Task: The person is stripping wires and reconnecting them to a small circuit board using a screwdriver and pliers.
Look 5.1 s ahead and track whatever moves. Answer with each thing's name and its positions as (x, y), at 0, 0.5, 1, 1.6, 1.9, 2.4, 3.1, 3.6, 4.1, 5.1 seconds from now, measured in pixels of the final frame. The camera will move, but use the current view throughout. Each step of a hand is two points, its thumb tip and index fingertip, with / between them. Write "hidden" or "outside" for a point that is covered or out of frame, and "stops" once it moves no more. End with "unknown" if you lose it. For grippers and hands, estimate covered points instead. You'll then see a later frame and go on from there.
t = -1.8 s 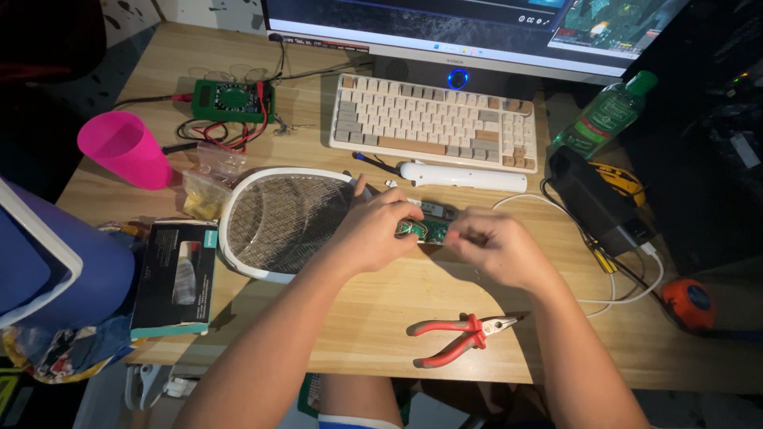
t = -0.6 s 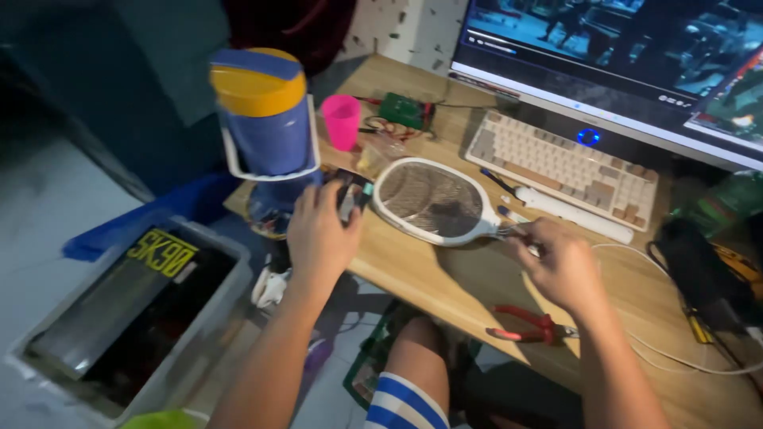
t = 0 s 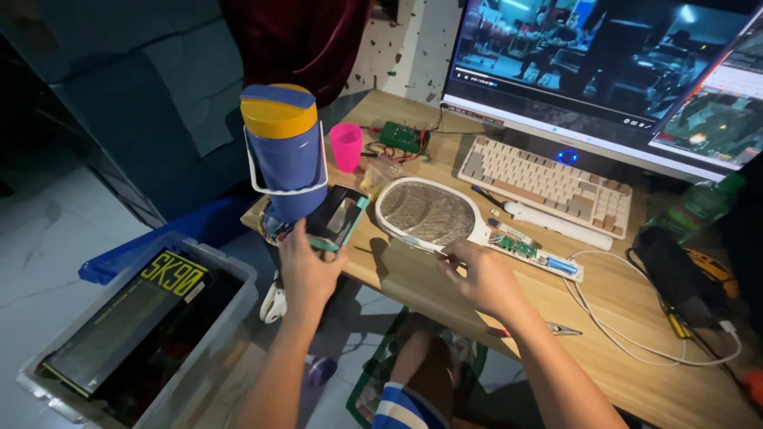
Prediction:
black and teal cardboard box: (337, 217) (418, 271) (445, 278) (444, 281) (442, 283) (441, 283) (450, 281) (450, 281) (441, 286) (437, 277)
metal tweezers: (439, 254) (471, 247) (513, 270) (527, 281) (522, 284) (520, 291) (508, 270) (517, 267) (509, 270) (540, 259)
left hand: (344, 249)/(303, 218) (395, 297)/(385, 240) (421, 261)/(422, 245) (414, 255)/(424, 247) (412, 254)/(424, 246) (410, 255)/(417, 243) (404, 259)/(422, 251) (404, 265)/(426, 256) (415, 263)/(414, 245) (411, 262)/(413, 260)
right hand: (443, 266)/(444, 257) (462, 256)/(459, 243) (497, 279)/(491, 261) (497, 292)/(504, 271) (492, 296)/(497, 272) (487, 292)/(499, 274) (491, 268)/(501, 257) (499, 265)/(500, 262) (489, 269)/(491, 267) (509, 250)/(509, 252)

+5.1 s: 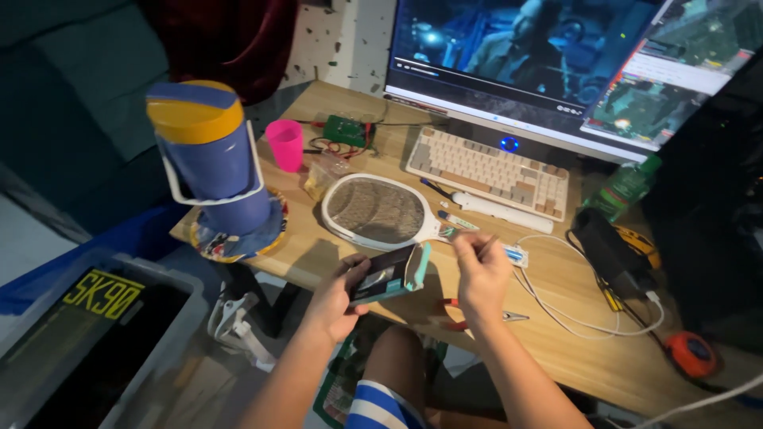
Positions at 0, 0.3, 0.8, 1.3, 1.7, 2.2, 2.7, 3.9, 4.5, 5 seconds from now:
black and teal cardboard box: (389, 274) (318, 239) (288, 227) (281, 238) stops
metal tweezers: (486, 248) (470, 236) (450, 242) (529, 227) (530, 225) (533, 229) (531, 235) (536, 227) (521, 240) (518, 241)
left hand: (360, 263)/(363, 260) (289, 239)/(281, 236) (289, 244)/(253, 235) (418, 231)/(416, 217) (500, 221)/(500, 223) (496, 222)/(497, 225) (498, 226)/(499, 230) (500, 224)/(498, 224) stops
right hand: (456, 242)/(457, 243) (444, 236)/(443, 235) (429, 250)/(426, 249) (504, 232)/(502, 233) (510, 229)/(510, 228) (506, 229)/(506, 225) (506, 232)/(507, 230) (515, 225)/(509, 226) (504, 236)/(504, 235) (503, 236)/(506, 237)

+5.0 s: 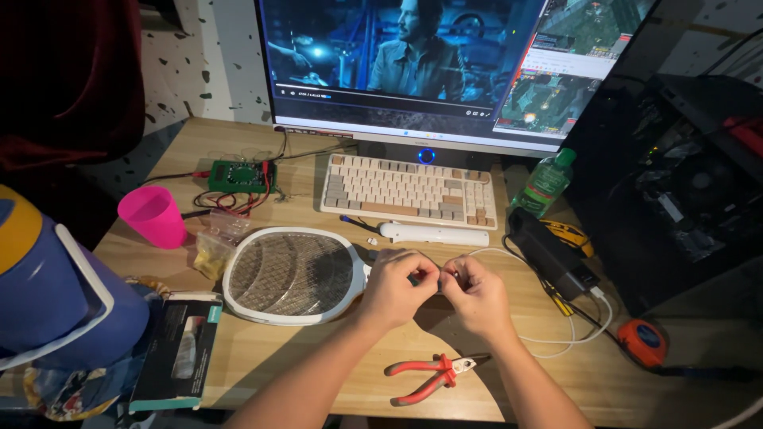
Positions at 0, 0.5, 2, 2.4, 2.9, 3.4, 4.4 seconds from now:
metal tweezers: (460, 278) (470, 274) (475, 280) (473, 280) hidden hidden hidden

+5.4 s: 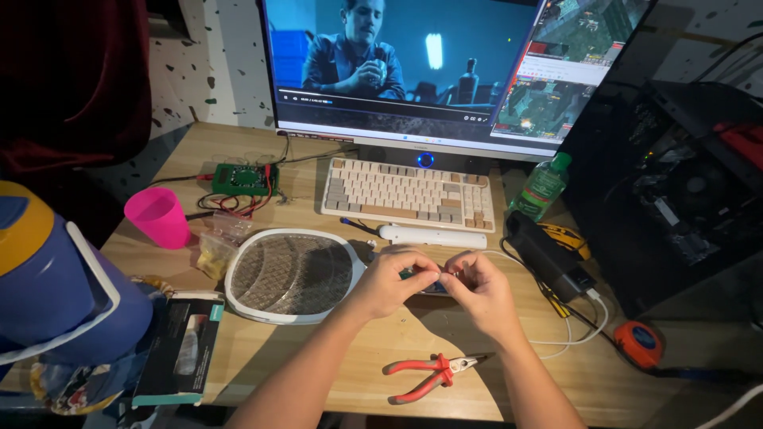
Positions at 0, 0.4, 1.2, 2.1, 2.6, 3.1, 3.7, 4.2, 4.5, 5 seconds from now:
small green circuit board: hidden hidden hidden hidden hidden hidden (426, 284) (426, 284) (417, 282) (403, 279)
left hand: (435, 276)/(433, 272) (435, 279)/(431, 276) (432, 274)/(429, 271) (431, 272)/(428, 274) (433, 273)/(430, 276) (432, 274)/(432, 278) (426, 265)/(430, 269) (426, 268)/(430, 271) (427, 278)/(426, 275) (396, 288)/(401, 262)
right hand: (444, 278)/(453, 273) (441, 280)/(449, 278) (440, 275)/(447, 274) (439, 274)/(443, 276) (440, 274)/(444, 274) (441, 275)/(444, 275) (438, 272)/(442, 266) (442, 275)/(441, 268) (440, 276)/(439, 272) (434, 278)/(433, 277)

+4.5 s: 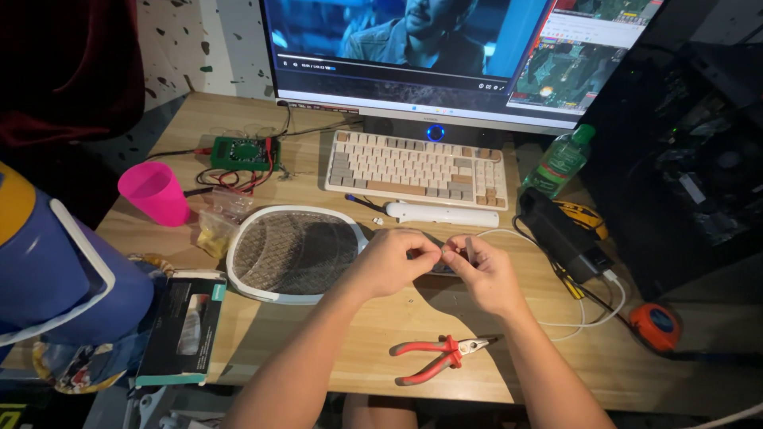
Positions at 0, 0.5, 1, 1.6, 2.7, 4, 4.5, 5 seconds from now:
metal tweezers: (470, 250) (462, 247) (443, 247) (428, 263) (427, 260) (477, 259) (484, 257) (441, 253)
small green circuit board: (423, 262) (408, 258) (408, 255) (407, 253) (402, 254) (410, 258) stops
left hand: (434, 258)/(433, 256) (401, 268)/(406, 241) (398, 264)/(406, 241) stops
right hand: (447, 256)/(446, 251) (441, 257)/(440, 256) (436, 262)/(440, 261) (416, 266)/(420, 261) (419, 269)/(423, 260) (467, 264)/(482, 259) (494, 244)/(504, 250) (456, 271)/(449, 249)

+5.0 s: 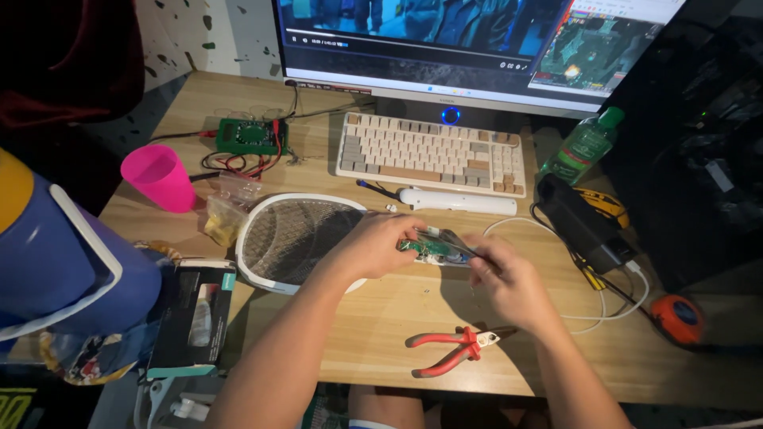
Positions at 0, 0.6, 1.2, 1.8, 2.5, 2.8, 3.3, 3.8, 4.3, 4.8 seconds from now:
metal tweezers: (458, 244) (461, 250) (456, 251) hidden hidden hidden hidden (460, 252) (463, 251) (452, 284)
left hand: (412, 254)/(421, 228) (414, 253)/(421, 227) (414, 253)/(422, 227) (415, 255)/(422, 229) (414, 256)/(423, 229) (413, 255)/(422, 230) (413, 257)/(423, 231) (417, 262)/(424, 243) stops
right hand: (473, 263)/(466, 241) (462, 266)/(460, 260) (458, 264)/(453, 257) (457, 265)/(455, 260) (454, 275)/(450, 265) (454, 278)/(450, 275) (461, 266)/(459, 259) (456, 263)/(459, 248) (462, 256)/(466, 242) (455, 289)/(452, 274)

